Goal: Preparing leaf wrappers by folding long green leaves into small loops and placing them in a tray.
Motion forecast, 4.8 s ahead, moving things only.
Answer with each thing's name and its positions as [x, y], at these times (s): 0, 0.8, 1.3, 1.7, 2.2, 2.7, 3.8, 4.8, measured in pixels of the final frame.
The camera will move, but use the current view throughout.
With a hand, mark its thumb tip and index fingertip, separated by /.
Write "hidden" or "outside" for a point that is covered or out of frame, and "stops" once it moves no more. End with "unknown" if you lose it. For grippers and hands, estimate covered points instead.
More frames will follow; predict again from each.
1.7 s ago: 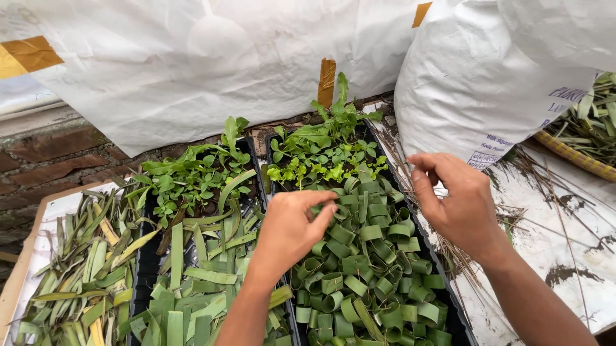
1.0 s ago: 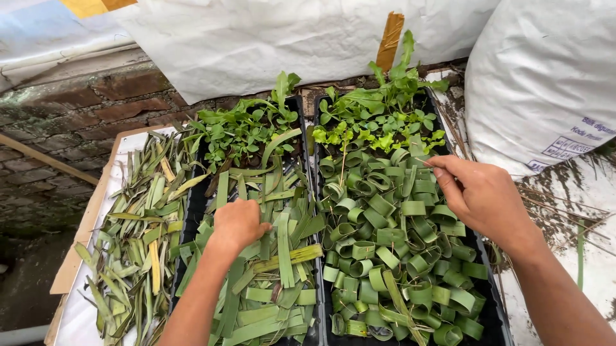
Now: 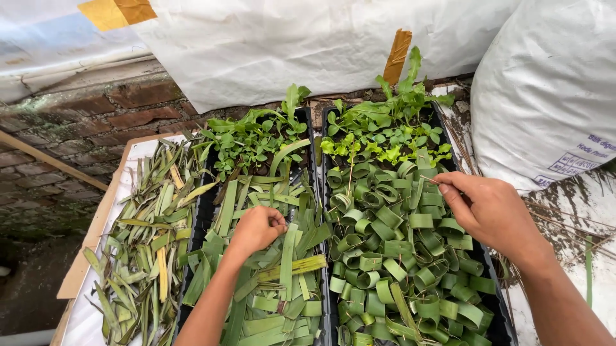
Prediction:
thin wooden pin: [429, 180] [433, 180] [438, 183] [428, 190] [428, 190] [445, 194] stops
left hand: [284, 227]/[283, 230] [270, 201]/[272, 205] [275, 179]/[275, 178] [302, 211]/[291, 205] [292, 205]/[283, 187] [253, 217]/[258, 207] [293, 233]/[288, 233] [301, 212]/[299, 213]
right hand: [442, 191]/[433, 181] [444, 193]/[435, 181] [440, 195]/[437, 185] [430, 200]/[427, 193] [428, 202]/[424, 194] [442, 208]/[437, 197] [439, 209]/[433, 200] [436, 209]/[431, 199]

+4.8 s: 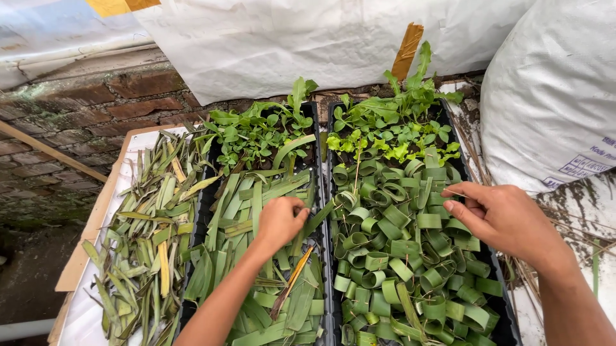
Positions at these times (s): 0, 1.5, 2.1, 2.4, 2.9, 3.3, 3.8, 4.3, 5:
thin wooden pin: [453, 193] [463, 194] [468, 201] [469, 200] [466, 200] stops
orange-handled cutter: [295, 277] hidden [290, 224] [260, 216] [258, 217] [257, 218] stops
curved green leaf strip: hidden hidden hidden hidden hidden hidden hidden [301, 250] [297, 231]
left hand: [307, 208]/[305, 209] [298, 251]/[293, 217] [305, 274]/[290, 270] [272, 253]/[261, 249] [265, 228]/[264, 233] [283, 235]/[280, 232] [283, 288]/[283, 271] [283, 264]/[290, 250] [297, 238]/[293, 252]
right hand: [448, 209]/[441, 198] [460, 208]/[454, 200] [463, 216]/[457, 204] stops

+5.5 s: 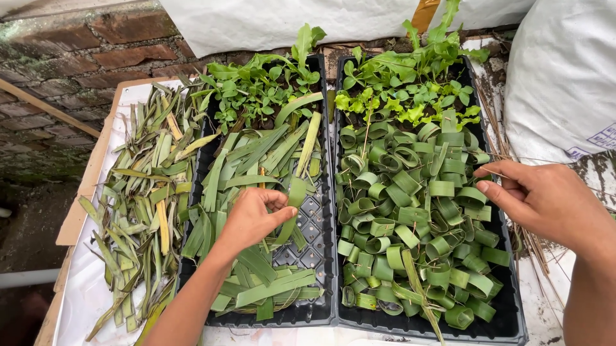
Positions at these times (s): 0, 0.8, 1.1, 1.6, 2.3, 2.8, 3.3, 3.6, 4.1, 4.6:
thin wooden pin: [491, 173] [477, 182] [484, 180] [480, 181] stops
curved green leaf strip: [293, 207] [304, 212] [303, 234] hidden hidden hidden hidden hidden hidden hidden
left hand: [297, 210]/[285, 220] [296, 207]/[289, 192] [285, 280]/[274, 266] [290, 213]/[289, 204] [282, 180]/[281, 183] [276, 174]/[265, 158] [267, 168]/[266, 180] [273, 182]/[273, 179] [287, 222]/[289, 215] [264, 200]/[271, 194]
right hand: [483, 189]/[479, 178] [471, 195]/[466, 180] [478, 191]/[472, 179] [475, 194]/[469, 181] [471, 196]/[465, 182] stops

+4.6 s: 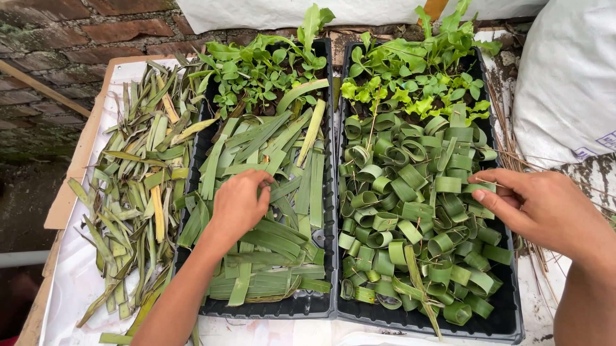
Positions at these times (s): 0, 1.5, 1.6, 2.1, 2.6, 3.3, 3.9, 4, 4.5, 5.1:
thin wooden pin: [484, 182] [447, 210] [443, 221] [425, 216] [492, 208] [489, 207] [488, 209] [487, 208] [483, 207] [480, 208]
flat green leaf strip: hidden [411, 172] [403, 182] [389, 154] [325, 142] [255, 130] stops
dark green leaf strip: hidden hidden hidden hidden hidden hidden hidden hidden [294, 158] [309, 164]
left hand: [264, 190]/[271, 184] [406, 152]/[412, 143] [403, 150]/[406, 140] [387, 138]/[388, 129] [271, 167]/[294, 168] [280, 190]/[278, 175] [255, 144]/[251, 123] [276, 204]/[280, 189] [278, 184]/[259, 189] [292, 189]/[289, 178]
right hand: [479, 197]/[472, 183] [418, 174]/[416, 171] [413, 185]/[406, 182] [402, 188]/[394, 178] [437, 171]/[434, 162] [431, 175]/[428, 166] [431, 177]/[429, 169] [430, 176]/[428, 169] [427, 179]/[424, 172] [426, 181]/[422, 174]

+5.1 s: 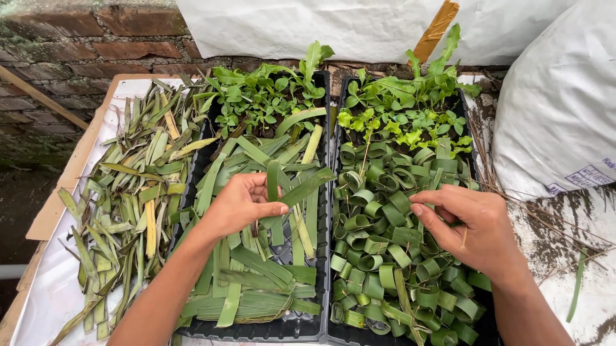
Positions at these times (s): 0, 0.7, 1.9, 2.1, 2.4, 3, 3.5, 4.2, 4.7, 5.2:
thin wooden pin: [464, 237] [494, 257] [487, 273] [491, 275] [486, 275] [471, 265] hidden hidden [456, 248] hidden
short green leaf strip wrapper: hidden hidden hidden [282, 232] [283, 229] [301, 204] [366, 200] [378, 209] [401, 187] [409, 191]
dark green leaf strip: [305, 187] [265, 218] stops
left hand: [287, 211]/[285, 200] [267, 268]/[278, 253] [300, 257]/[288, 256] [283, 259]/[274, 236] [275, 257]/[275, 228] [308, 201]/[290, 222] [326, 214]/[331, 216] [391, 197]/[395, 191] [401, 175]/[408, 165] [398, 183]/[420, 183]
right hand: [415, 210]/[412, 203] [431, 215]/[430, 206] [440, 231]/[437, 223] [443, 233]/[441, 225] [438, 236]/[437, 226] [429, 235]/[423, 227] [399, 198]/[395, 191] [425, 193]/[424, 171] [409, 219]/[403, 208] [412, 199]/[421, 217]

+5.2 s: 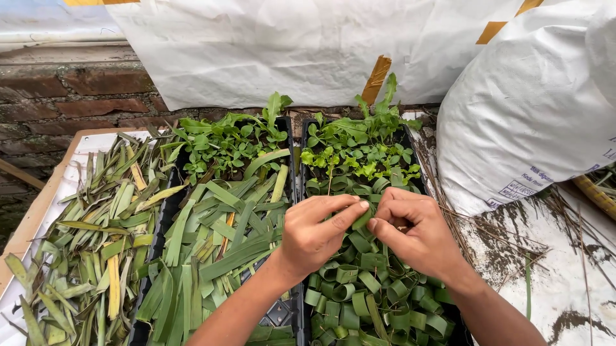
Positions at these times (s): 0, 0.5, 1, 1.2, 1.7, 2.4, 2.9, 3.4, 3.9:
short green leaf strip wrapper: [363, 215] [368, 209] [369, 202] [369, 202] [350, 196] [349, 188] [353, 194] [362, 204] [361, 202]
left hand: [352, 209]/[370, 207] [360, 214]/[375, 211] [364, 217]/[367, 211] [364, 218]/[365, 211] [352, 207]/[350, 193] [350, 201]/[352, 194] [353, 203]/[357, 195] [355, 209]/[359, 201] [354, 203]/[362, 200]
right hand: [367, 222]/[377, 238] [368, 222]/[371, 238] [371, 216]/[366, 209] [372, 216]/[367, 205] [426, 205]/[407, 182] [368, 208]/[362, 199] [366, 210]/[364, 205] [367, 216]/[366, 217] [364, 212]/[364, 221]

